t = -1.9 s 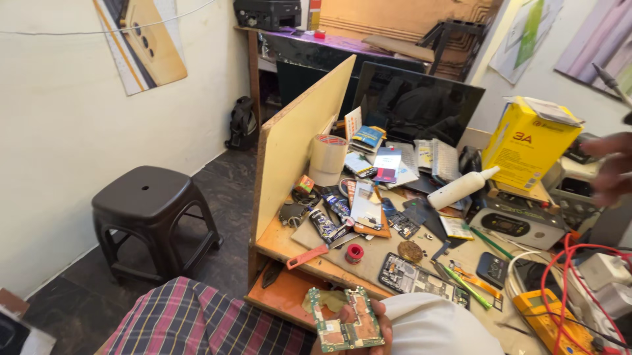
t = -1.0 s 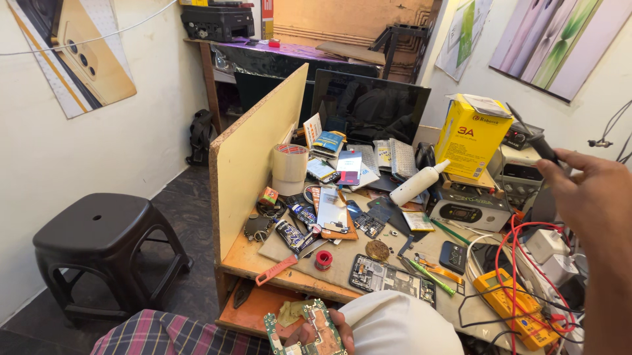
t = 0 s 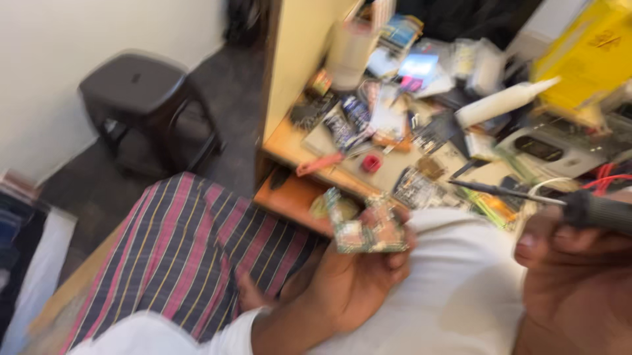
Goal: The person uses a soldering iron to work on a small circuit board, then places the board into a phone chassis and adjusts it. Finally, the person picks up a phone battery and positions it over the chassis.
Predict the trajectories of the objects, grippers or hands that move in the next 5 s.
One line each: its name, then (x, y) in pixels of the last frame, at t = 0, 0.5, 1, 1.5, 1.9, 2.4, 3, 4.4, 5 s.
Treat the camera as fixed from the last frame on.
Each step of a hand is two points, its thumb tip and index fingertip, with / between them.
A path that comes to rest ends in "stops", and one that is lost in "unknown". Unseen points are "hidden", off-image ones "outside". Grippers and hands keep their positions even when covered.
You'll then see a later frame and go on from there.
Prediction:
green phone circuit board: hidden (374, 238) (373, 255) (374, 262) (375, 263) stops
soldering iron with dark handle: (568, 204) (519, 329) (520, 330) (518, 332) (519, 333) (519, 337) (520, 340) (523, 343) (522, 337)
right hand: outside/(593, 229) (551, 293)/(515, 283) (551, 310)/(519, 300) (548, 313)/(517, 302) (547, 314)/(518, 301) (544, 315)/(517, 301) (543, 315)/(516, 299) (539, 313)/(515, 294) (536, 313)/(514, 292)

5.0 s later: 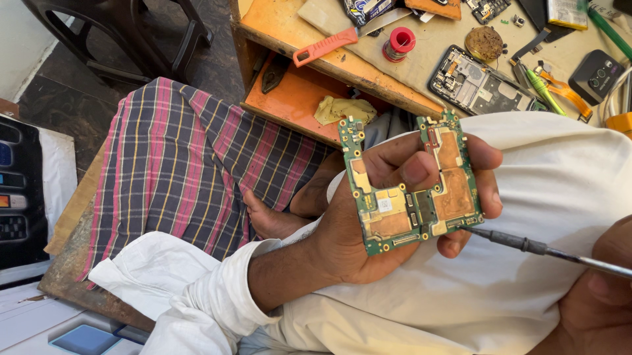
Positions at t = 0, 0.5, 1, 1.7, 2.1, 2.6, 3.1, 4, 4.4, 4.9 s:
green phone circuit board: (412, 192) (410, 194) (411, 195) (410, 198) (409, 199) (408, 198) (408, 197) (410, 198) (412, 199) (416, 205)
soldering iron with dark handle: (585, 260) (584, 263) (587, 265) (587, 267) (588, 269) (588, 269) (585, 266) (588, 269) (588, 269) (588, 274)
right hand: (612, 234)/(586, 210) (610, 234)/(585, 209) (608, 233)/(585, 205) (603, 234)/(585, 205) (603, 234)/(585, 202) (603, 233)/(585, 200) (601, 232)/(586, 196) (599, 231)/(586, 192) (599, 230)/(588, 190) (597, 236)/(586, 194)

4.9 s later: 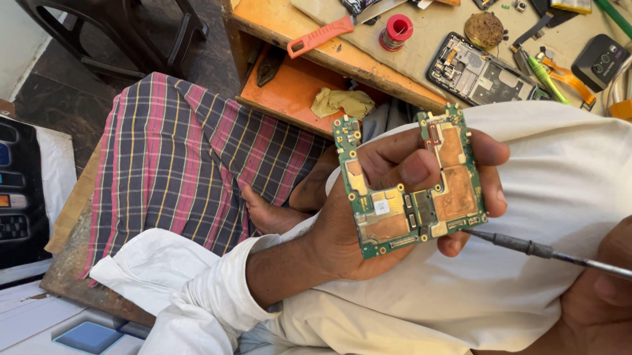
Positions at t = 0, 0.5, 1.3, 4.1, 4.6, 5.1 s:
green phone circuit board: (412, 191) (428, 173) (426, 173) (421, 198) (427, 232) (374, 241)
soldering iron with dark handle: (590, 263) (601, 238) (606, 238) hidden (619, 307) hidden
left hand: (413, 149)/(469, 173) (431, 138)/(488, 160) (429, 140)/(487, 160) (422, 162)/(488, 158) (439, 211)/(487, 204) (387, 220)/(447, 202)
right hand: (599, 224)/(588, 182) (597, 243)/(581, 198) (607, 250)/(592, 202) unknown

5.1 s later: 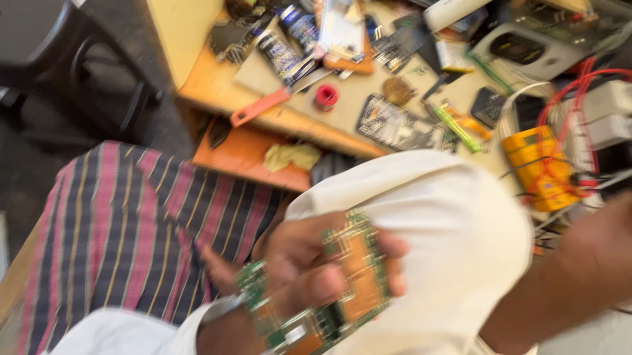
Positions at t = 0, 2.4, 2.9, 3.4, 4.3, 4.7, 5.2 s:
green phone circuit board: (321, 294) hidden hidden (305, 249) (508, 352) outside outside
right hand: outside/(630, 180) outside outside (619, 156)/(610, 141) outside/(507, 302) outside/(489, 315) outside/(446, 346)

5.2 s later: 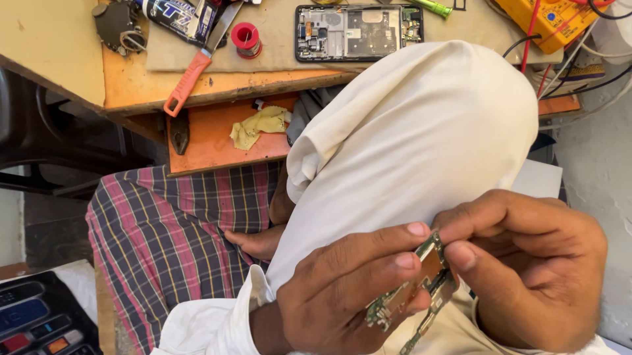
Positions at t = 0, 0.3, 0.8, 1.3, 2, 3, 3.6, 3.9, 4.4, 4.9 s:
green phone circuit board: (420, 286) (414, 303) (411, 304) (365, 150) (321, 5) (334, 42) (333, 16) (345, 17) outside (353, 18)
left hand: (428, 298)/(409, 257) (420, 312)/(401, 297) (399, 305)/(383, 287) (381, 285)/(379, 263) (309, 13)/outside (297, 27)/(296, 6) (306, 48)/(310, 26) (322, 56)/(317, 51) outside (320, 25)/outside
right hand: (461, 250)/(449, 240) (446, 262)/(433, 256) (450, 266)/(429, 259) (536, 319)/(487, 262) (363, 42)/outside (380, 65)/(344, 17) (382, 33)/outside (383, 41)/(366, 3) (383, 24)/outside (390, 53)/outside

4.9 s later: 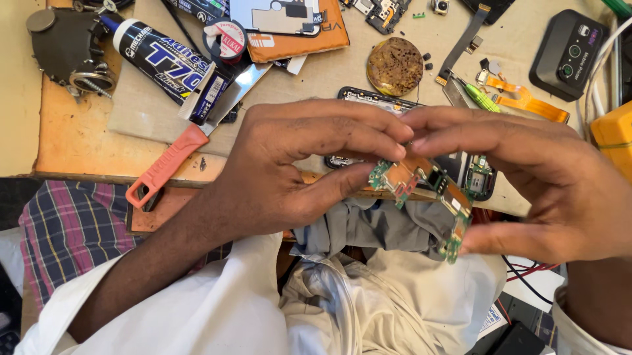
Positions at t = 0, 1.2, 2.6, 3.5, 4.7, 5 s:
green phone circuit board: (425, 187) (389, 139) (369, 136) (372, 137) (379, 134) (367, 133)
left hand: (371, 170)/(398, 150) (352, 151)/(371, 87) (331, 181)/(360, 51) (332, 182)/(351, 53) (322, 177)/(353, 47) (323, 177)/(352, 47)
right hand: (460, 247)/(422, 149) (394, 190)/(419, 130) (372, 190)/(380, 139) (373, 190)/(389, 141) (368, 176)/(392, 146) (361, 177)/(379, 148)

